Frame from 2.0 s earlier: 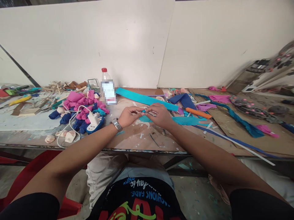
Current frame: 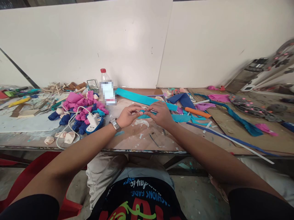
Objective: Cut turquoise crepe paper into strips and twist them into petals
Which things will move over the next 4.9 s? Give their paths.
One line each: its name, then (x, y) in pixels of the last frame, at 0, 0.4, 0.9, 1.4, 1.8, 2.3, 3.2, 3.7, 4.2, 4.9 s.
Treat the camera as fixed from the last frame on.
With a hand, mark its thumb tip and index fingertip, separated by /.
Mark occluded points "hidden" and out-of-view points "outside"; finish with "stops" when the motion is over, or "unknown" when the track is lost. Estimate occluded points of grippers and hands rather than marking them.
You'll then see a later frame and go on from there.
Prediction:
left hand: (144, 113)/(146, 110) (144, 112)/(148, 111) (143, 111)/(143, 110) (145, 114)/(146, 112) (143, 111)/(144, 111) (144, 112)/(144, 112) (144, 112)/(147, 113) (146, 115)/(146, 116) (146, 116)/(141, 121) (143, 114)/(144, 115)

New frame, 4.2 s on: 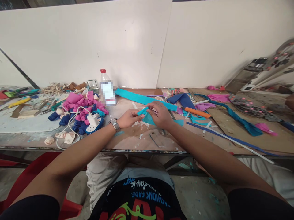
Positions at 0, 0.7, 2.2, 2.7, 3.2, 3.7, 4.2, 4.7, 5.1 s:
left hand: (146, 116)/(141, 121) (143, 114)/(144, 115) (144, 114)/(143, 111) stops
right hand: (147, 109)/(145, 108) (148, 109)/(147, 107) (143, 115)/(141, 111) (144, 113)/(145, 114) stops

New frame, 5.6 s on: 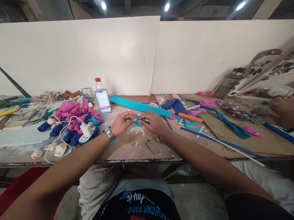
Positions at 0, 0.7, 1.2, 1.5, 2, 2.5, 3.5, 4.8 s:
left hand: (137, 120)/(137, 115) (137, 118)/(135, 115) (139, 121)/(136, 117) (138, 122)/(136, 114) (131, 112)/(130, 118) (134, 114)/(132, 119) (125, 111)/(121, 108) (140, 123)/(139, 119)
right hand: (138, 121)/(140, 121) (138, 122)/(139, 120) (138, 121)/(140, 121) (138, 122)/(134, 117) (141, 117)/(140, 114) (142, 116)/(141, 113) (138, 121)/(137, 118) (139, 122)/(137, 118)

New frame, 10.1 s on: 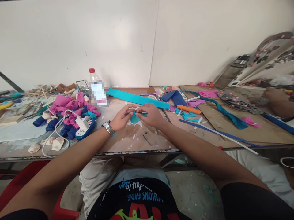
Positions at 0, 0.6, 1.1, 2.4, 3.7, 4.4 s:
left hand: (135, 113)/(137, 108) (135, 120)/(138, 103) (137, 120)/(138, 103) (136, 113)/(137, 107) (135, 112)/(134, 107) (134, 111)/(134, 107)

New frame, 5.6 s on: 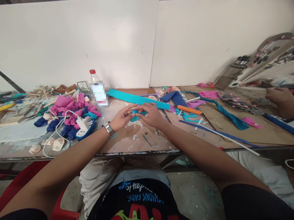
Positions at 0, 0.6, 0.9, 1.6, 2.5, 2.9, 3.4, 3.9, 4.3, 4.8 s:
left hand: (137, 115)/(139, 104) (136, 114)/(136, 107) (135, 113)/(135, 110) (135, 113)/(135, 110) (136, 113)/(134, 109) (135, 112)/(134, 108) (135, 112)/(134, 109) (137, 114)/(137, 108) stops

